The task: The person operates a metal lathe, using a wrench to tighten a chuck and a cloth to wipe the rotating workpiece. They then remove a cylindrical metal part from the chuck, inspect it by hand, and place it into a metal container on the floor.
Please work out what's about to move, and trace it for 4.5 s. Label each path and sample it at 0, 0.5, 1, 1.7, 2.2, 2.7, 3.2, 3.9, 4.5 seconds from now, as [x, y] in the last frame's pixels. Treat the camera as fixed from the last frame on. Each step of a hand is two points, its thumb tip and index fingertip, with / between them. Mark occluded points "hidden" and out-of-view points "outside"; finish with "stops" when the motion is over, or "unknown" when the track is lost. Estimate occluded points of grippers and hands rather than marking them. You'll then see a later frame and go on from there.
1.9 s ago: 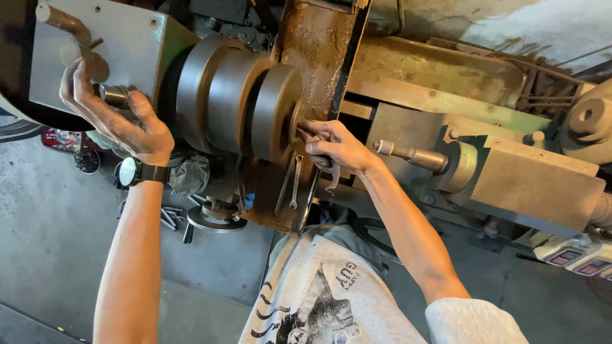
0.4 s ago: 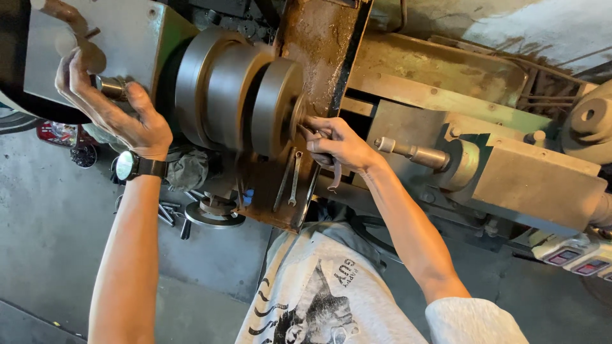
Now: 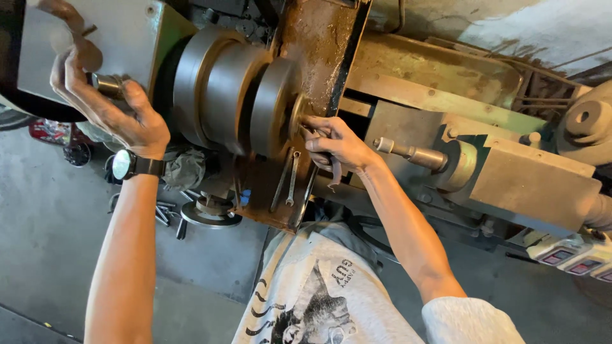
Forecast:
thin strip of emery cloth: [336, 168] [336, 169] [338, 171] [337, 172] [343, 172] stops
left hand: [129, 84]/[77, 49] [129, 84]/[75, 48] [134, 82]/[81, 49] [131, 83]/[78, 50] [131, 81]/[82, 53] [131, 80]/[81, 53] [132, 82]/[77, 50] [134, 83]/[84, 52] [136, 81]/[88, 55]
right hand: [307, 145]/[311, 141] [309, 148]/[295, 129] [309, 149]/[305, 141] [308, 147]/[304, 140] [311, 148]/[297, 124] [312, 149]/[302, 135] [310, 149]/[315, 144] stops

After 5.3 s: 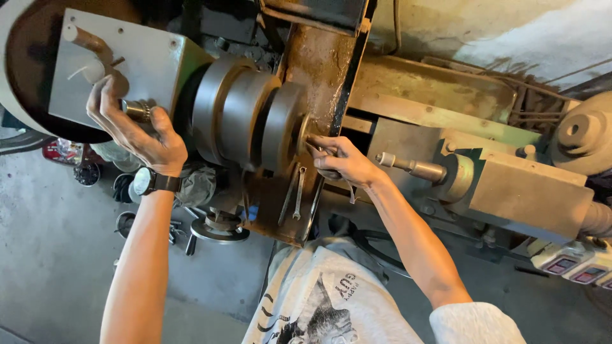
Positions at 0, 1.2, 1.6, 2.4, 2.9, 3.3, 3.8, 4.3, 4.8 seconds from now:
dirty olive cloth rag: [196, 187] [196, 187] [196, 187] [184, 164] [127, 258] [179, 250] [194, 245] [319, 238] [342, 229]
shiny splined metal cylinder: [137, 110] hidden hidden [126, 121] stops
left hand: [158, 107]/[111, 78] [456, 324]/[481, 293] [442, 308]/[457, 275] [175, 204]/[156, 200] [68, 319]/[52, 305] [118, 284]/[111, 270] [106, 296]/[101, 283] [249, 306]/[246, 274] [244, 179]/[242, 172]
right hand: [315, 163]/[315, 156] [561, 282]/[566, 281] [504, 211]/[506, 210] [278, 303]/[272, 291] [261, 274]/[257, 271] [223, 264]/[218, 239] [227, 264]/[219, 249] [332, 252]/[319, 240] [328, 214]/[344, 160]

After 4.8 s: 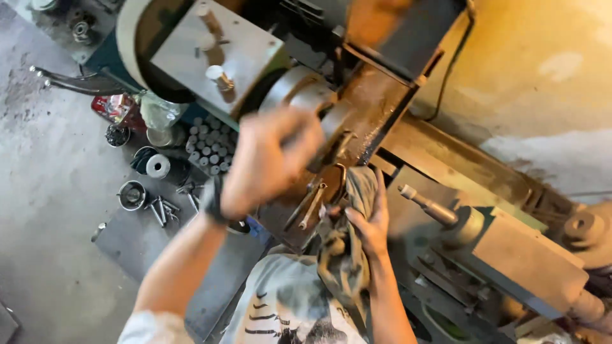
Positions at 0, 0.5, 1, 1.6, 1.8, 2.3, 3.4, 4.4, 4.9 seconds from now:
dirty olive cloth rag: [346, 239] [333, 207] [337, 208] [350, 216] [337, 208] [341, 205] [223, 137] [223, 137] hidden
shiny splined metal cylinder: [219, 78] [219, 78] [219, 78] [219, 78] [219, 78] [219, 78] [241, 66] [330, 202] [341, 157]
large round steel lathe chuck: [306, 115] [297, 131] [302, 118] [321, 111] [312, 117] [301, 109] [318, 111] stops
left hand: [316, 132]/[315, 127] [329, 87]/[309, 74] [274, 164]/[272, 153] [337, 53]/[336, 40] [331, 68]/[321, 55] [270, 172]/[259, 158] [228, 143]/[194, 116] [336, 206]/[360, 175] [308, 74]/[319, 69]
right hand: [348, 211]/[376, 171] [336, 179]/[351, 143] [347, 172]/[353, 147] [367, 177]/[368, 155] [355, 173]/[374, 140] [352, 165]/[358, 140] [215, 81]/[217, 35] [340, 214]/[344, 197] [353, 161]/[357, 153]

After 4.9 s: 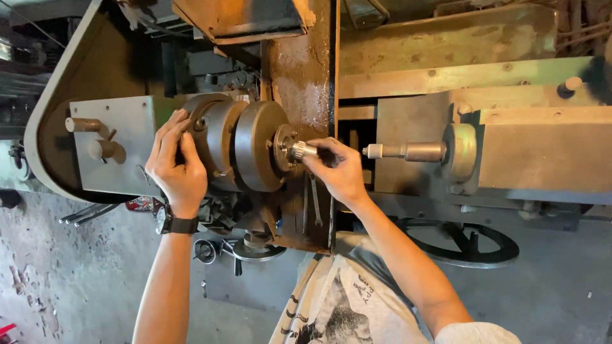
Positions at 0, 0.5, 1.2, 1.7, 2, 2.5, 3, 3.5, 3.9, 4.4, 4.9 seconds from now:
shiny splined metal cylinder: [305, 151] [294, 148] [292, 145] [293, 146] [294, 145] [284, 143] [278, 146] [275, 147] [279, 147] [279, 149] [298, 130]
large round steel lathe chuck: [237, 143] [236, 143] [238, 139] [239, 139] [240, 139] [237, 138] [239, 134] [235, 137] [234, 137] [230, 141] [215, 142]
left hand: [183, 132]/[188, 119] [184, 128]/[188, 118] [184, 128]/[188, 116] [188, 129]/[193, 118] [194, 133]/[193, 116] [286, 190]/[288, 149] [281, 167]/[287, 146] [275, 169]/[283, 150] [280, 166]/[284, 150] [275, 169]/[283, 151] [263, 209]/[273, 159]
right hand: [307, 158]/[307, 145] [294, 156]/[298, 134] [292, 154]/[296, 133] [293, 153]/[296, 132] [294, 153]/[297, 133] [297, 95]/[275, 105] [288, 88]/[266, 115] [287, 87]/[269, 124] [289, 91]/[265, 116] [289, 92]/[265, 116] [312, 104]/[311, 106]

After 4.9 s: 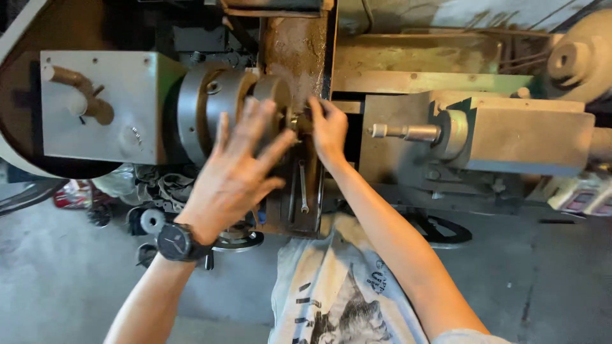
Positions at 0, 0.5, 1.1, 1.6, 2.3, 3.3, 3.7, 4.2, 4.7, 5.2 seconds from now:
small silver combination wrench: [303, 188] [303, 188] [303, 188] [303, 188] [303, 188] [303, 188] [303, 188] [299, 178] [292, 159] [291, 143]
shiny splined metal cylinder: [295, 122] hidden hidden hidden hidden hidden [220, 91] [137, 109] [126, 114] [126, 114]
large round steel lathe chuck: [232, 113] [240, 101] [232, 97] [238, 83] [263, 77] [252, 94] [186, 133] [186, 133] [193, 122] [212, 105]
long hooked metal spanner: [320, 186] [320, 186] [311, 173] [251, 231] [259, 214] [270, 225] [270, 194] [222, 224] stops
left hand: [271, 186]/[289, 135] [210, 65]/[183, 40] [205, 52]/[177, 27] [310, 71]/[315, 61] [322, 93]/[332, 75] [338, 92]/[333, 81] [204, 115]/[182, 92] [124, 127]/[98, 115] [188, 97]/[152, 70] [195, 64]/[171, 52]
right hand: [312, 99]/[308, 102] [317, 221]/[338, 199] [328, 192]/[338, 183] [301, 240]/[280, 231] [295, 186]/[288, 173] [329, 195]/[333, 184] [328, 165]/[330, 164] [315, 176]/[316, 178] [304, 167]/[303, 138] [301, 146]/[303, 121]

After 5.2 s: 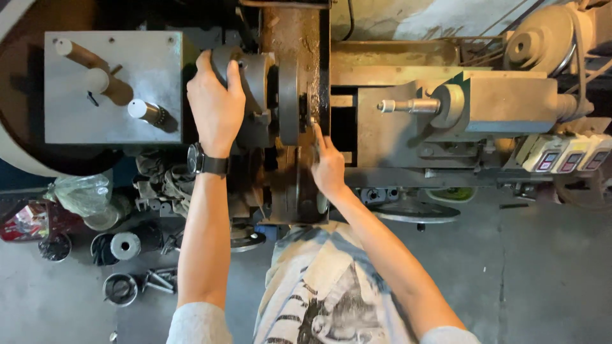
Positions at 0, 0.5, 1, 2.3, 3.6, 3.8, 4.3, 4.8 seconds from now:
small silver combination wrench: [318, 141] [328, 153] [313, 143] [314, 134] [313, 180] stops
large round steel lathe chuck: [258, 99] [250, 103] [252, 100] [249, 98] [254, 94] [252, 95] [238, 102] [213, 113]
small steel pin: hidden hidden hidden hidden [318, 95] [311, 90] [324, 112] [243, 200]
left hand: [233, 65]/[208, 53] [231, 118]/[203, 98] [228, 81]/[210, 64] [308, 89]/[294, 68] [307, 83]/[296, 68] [304, 83]/[293, 70] [303, 102]/[299, 85] [260, 211]/[263, 205]
right hand: [312, 151]/[316, 127] [324, 163]/[328, 139] [310, 153]/[308, 133] [313, 153]/[311, 126] [318, 90]/[316, 88] [315, 90]/[315, 84] [328, 122]/[326, 117] [204, 194]/[180, 156]

